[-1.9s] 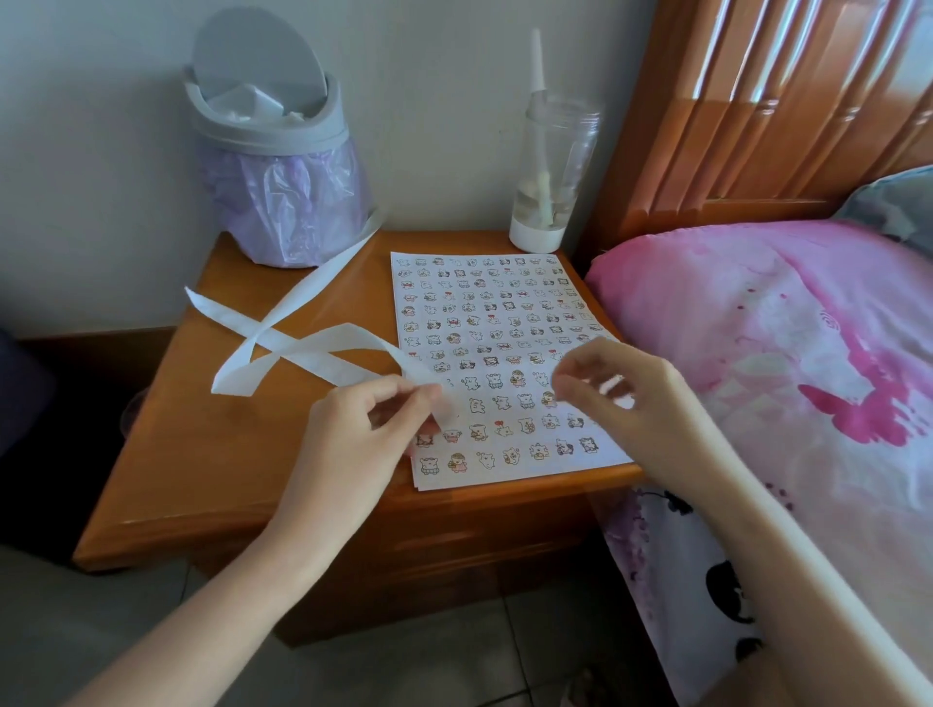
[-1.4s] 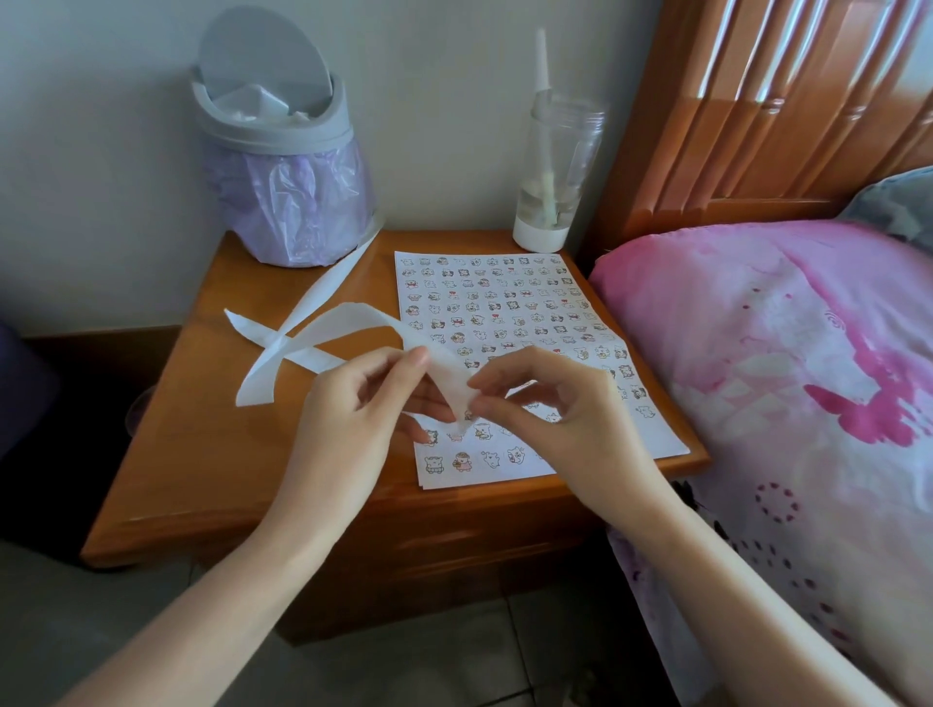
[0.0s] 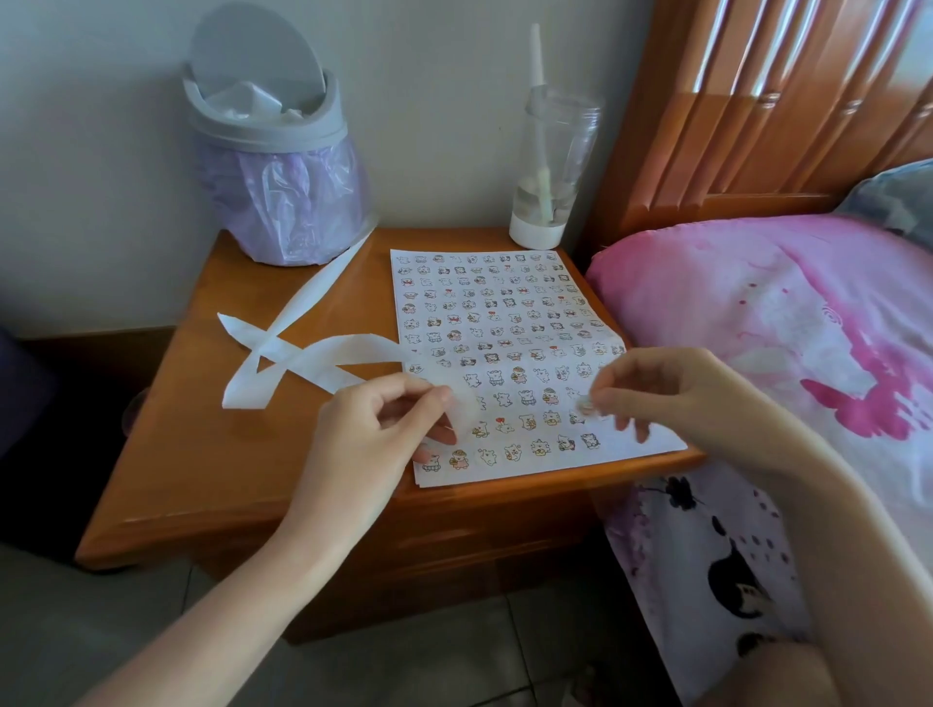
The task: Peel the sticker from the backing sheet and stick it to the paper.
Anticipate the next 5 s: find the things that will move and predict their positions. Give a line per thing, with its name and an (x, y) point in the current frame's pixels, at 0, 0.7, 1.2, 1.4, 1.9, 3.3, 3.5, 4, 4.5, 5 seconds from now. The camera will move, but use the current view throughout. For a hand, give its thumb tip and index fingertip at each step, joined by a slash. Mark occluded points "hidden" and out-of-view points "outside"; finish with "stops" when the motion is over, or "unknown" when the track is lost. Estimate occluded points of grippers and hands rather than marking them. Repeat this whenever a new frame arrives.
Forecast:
long white sticker backing strip: (328, 350) (330, 356) (330, 357) (330, 357) (330, 355) (321, 342) (325, 347) (328, 369) (329, 354) (329, 349)
small cartoon sticker: (588, 407) (618, 437) (616, 438) (615, 438) (614, 439) hidden hidden hidden (614, 438) (614, 438)
small cartoon sticker: hidden hidden hidden hidden hidden (477, 395) (477, 399) (480, 409) (645, 417) (644, 433)
left hand: (449, 388)/(461, 393) (450, 397)/(455, 399) (448, 397)/(452, 397) (448, 397)/(453, 399) (450, 400)/(455, 404) (441, 350)/(469, 371) (460, 372)/(476, 381) (454, 378)/(467, 386) (446, 390)/(462, 397) (449, 396)/(461, 400)
right hand: (585, 399)/(582, 400) (602, 422)/(606, 429) (599, 427)/(608, 431) (597, 431)/(606, 430) (605, 434)/(615, 401) (482, 396)/(473, 378) (482, 394)/(474, 377) (486, 397)/(487, 399) (636, 406)/(635, 413) (631, 423)/(632, 426)

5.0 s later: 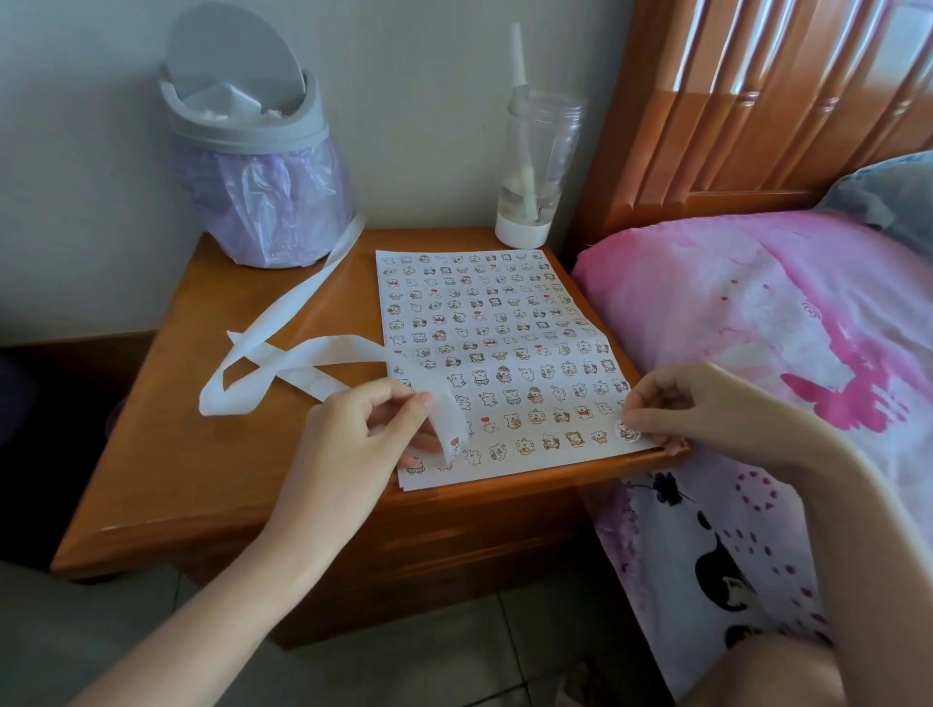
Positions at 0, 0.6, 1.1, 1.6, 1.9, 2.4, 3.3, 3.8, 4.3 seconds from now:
long white sticker backing strip: (311, 351) (310, 351) (310, 351) (308, 351) (303, 364) (316, 372) (323, 364) (330, 353) (329, 347)
small cartoon sticker with red heart: (453, 445) (454, 446) (454, 447) (453, 447) (448, 422) (456, 405) (465, 410) (647, 404) (650, 425)
left hand: (432, 396)/(445, 400) (432, 398)/(444, 400) (430, 398)/(442, 400) (432, 399)/(442, 402) (418, 371)/(435, 379) (419, 352)/(441, 363) (451, 382)/(460, 389) (447, 393)/(454, 406) (445, 398)/(452, 409)
right hand: (615, 420)/(616, 423) (609, 419)/(614, 421) (605, 426)/(622, 410) (619, 424)/(627, 414) (505, 389)/(498, 373) (468, 398)/(461, 388) (472, 395)/(469, 396) (643, 393)/(642, 404) (642, 414)/(643, 424)

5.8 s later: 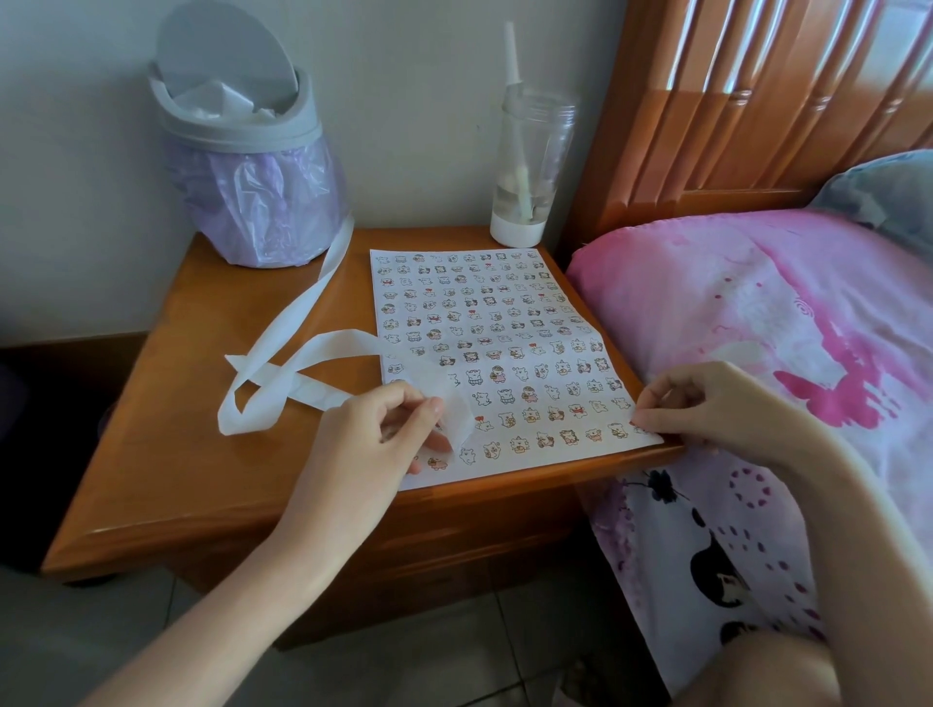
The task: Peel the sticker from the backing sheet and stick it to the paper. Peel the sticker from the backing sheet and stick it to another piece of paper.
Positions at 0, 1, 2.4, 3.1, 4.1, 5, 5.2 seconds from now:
long white sticker backing strip: (321, 347) (320, 347) (334, 305) (277, 281) (192, 134) (205, 316) (193, 317)
paper covered with cartoon stickers: (487, 359) (487, 359) (488, 346) (495, 353) (328, 416) (313, 434) (313, 434)
plain white paper: hidden hidden (485, 463) (485, 463) (485, 463) (528, 372) (530, 376)
small cartoon sticker: (593, 433) (593, 433) (576, 429) (571, 448) (401, 517) (353, 537) (353, 537)
small cartoon sticker: (618, 430) (618, 430) (601, 429) (598, 445) (435, 507) (389, 530) (389, 530)
small cartoon sticker with red heart: (641, 423) (641, 422) (625, 427) (623, 441) (460, 500) (419, 523) (419, 523)
small cartoon sticker: hidden hidden (377, 363) (336, 347) (236, 174) (343, 338) (350, 335)
small cartoon sticker: hidden hidden (394, 386) (349, 373) hidden hidden hidden
left hand: (442, 403)/(447, 410) (441, 407)/(446, 415) (332, 310)/(351, 322) (283, 293)/(293, 288) (154, 108)/(184, 117) (313, 298)/(326, 312) (318, 294)/(334, 307)
right hand: (625, 417)/(632, 414) (614, 415)/(640, 408) (562, 340)/(588, 330) (544, 343)/(580, 332) (399, 354)/(434, 309) (492, 379)/(493, 318) (497, 377)/(497, 318)

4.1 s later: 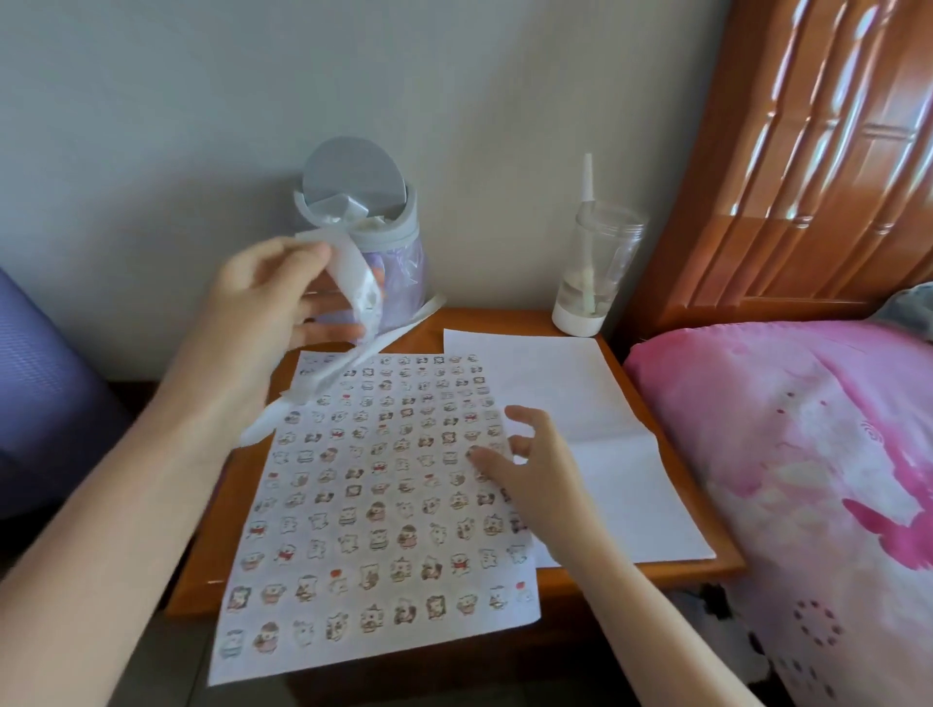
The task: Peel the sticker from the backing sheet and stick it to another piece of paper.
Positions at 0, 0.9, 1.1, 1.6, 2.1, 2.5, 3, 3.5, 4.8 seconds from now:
long white sticker backing strip: (344, 262) (312, 390) (304, 391) (426, 380) (441, 393) (441, 395) (320, 406) (334, 387) (337, 387)
paper covered with cartoon stickers: (391, 481) (370, 491) stops
plain white paper: (583, 430) (584, 465) (584, 466) (588, 475) stops
small cartoon sticker: (466, 603) (422, 618) (422, 618) hidden hidden hidden hidden hidden hidden
small cartoon sticker: (499, 598) (455, 615) (455, 615) hidden hidden hidden hidden hidden hidden
small cartoon sticker with red heart: (522, 593) (483, 613) (483, 613) hidden hidden hidden hidden hidden hidden
small cartoon sticker: (370, 292) (422, 418) (429, 416) (459, 333) (470, 348) (471, 354) (496, 321) (477, 349) (474, 357)
small cartoon sticker: hidden hidden hidden (464, 355) (478, 372) (476, 375) (455, 371) (464, 382) (468, 390)
left hand: (321, 244)/(341, 250) (401, 380)/(409, 392) (406, 378)/(417, 390) (432, 294)/(448, 297) (459, 315)/(474, 332) (462, 333)/(472, 338) (434, 333)/(445, 343) (445, 349)/(461, 359) (451, 358)/(464, 367)
right hand: (474, 442)/(505, 399) (560, 477)/(559, 413) (565, 477)/(561, 412) (479, 343)/(470, 320) (476, 345)/(472, 331) (476, 351)/(470, 344) (495, 314)/(498, 320) (481, 340)/(480, 346) (475, 347)/(477, 349)

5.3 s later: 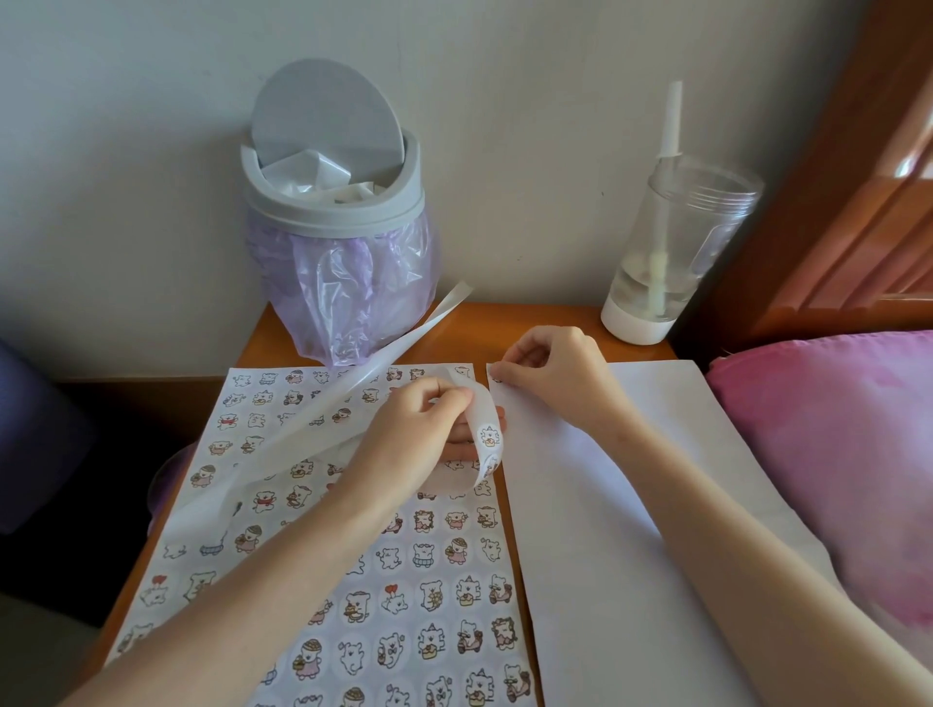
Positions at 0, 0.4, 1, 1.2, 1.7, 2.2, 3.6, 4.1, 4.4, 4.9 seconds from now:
small cartoon sticker: (490, 434) (491, 436) (488, 413) (490, 403) (497, 393) (500, 397) (524, 373) stops
left hand: (467, 390)/(483, 403) (468, 392)/(484, 401) (459, 354)/(475, 365) (455, 349)/(472, 352) (484, 372)/(495, 390) (486, 374)/(497, 384) (487, 398)/(491, 410) stops
right hand: (488, 364)/(504, 362) (489, 363)/(508, 354) (495, 382)/(497, 365) (498, 400)/(496, 381) (503, 384)/(497, 377) (497, 384)/(498, 382) (522, 360)/(522, 364) (523, 360)/(522, 364) (521, 361)/(525, 364) (509, 364)/(530, 354)

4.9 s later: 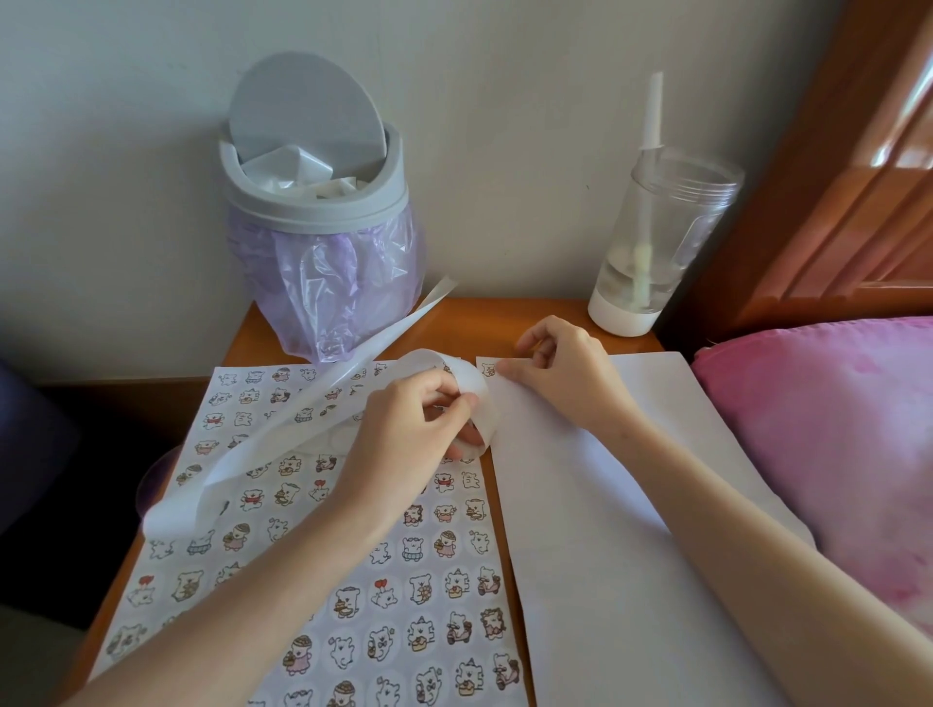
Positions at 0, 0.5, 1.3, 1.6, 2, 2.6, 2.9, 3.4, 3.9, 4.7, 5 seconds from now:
long white sticker backing strip: (287, 429) (288, 429) (270, 459) (273, 461) (267, 460) (272, 456) (279, 436) (286, 432) stops
small cartoon sticker: hidden hidden (477, 384) (474, 386) (470, 386) (482, 366) (538, 353) (535, 361) stops
left hand: (473, 393)/(477, 404) (463, 382)/(472, 392) (445, 336)/(459, 338) (443, 337)/(458, 341) (442, 332)/(451, 338) (447, 352)/(454, 354) (449, 368)/(454, 369) (454, 375)/(462, 379) stops
right hand: (497, 358)/(518, 347) (516, 338)/(515, 339) (479, 377)/(475, 368) (476, 381)/(472, 369) (471, 381)/(468, 367) (486, 366)/(485, 365) (542, 349)/(540, 349) (535, 351)/(535, 353) (531, 354)/(531, 356) stops

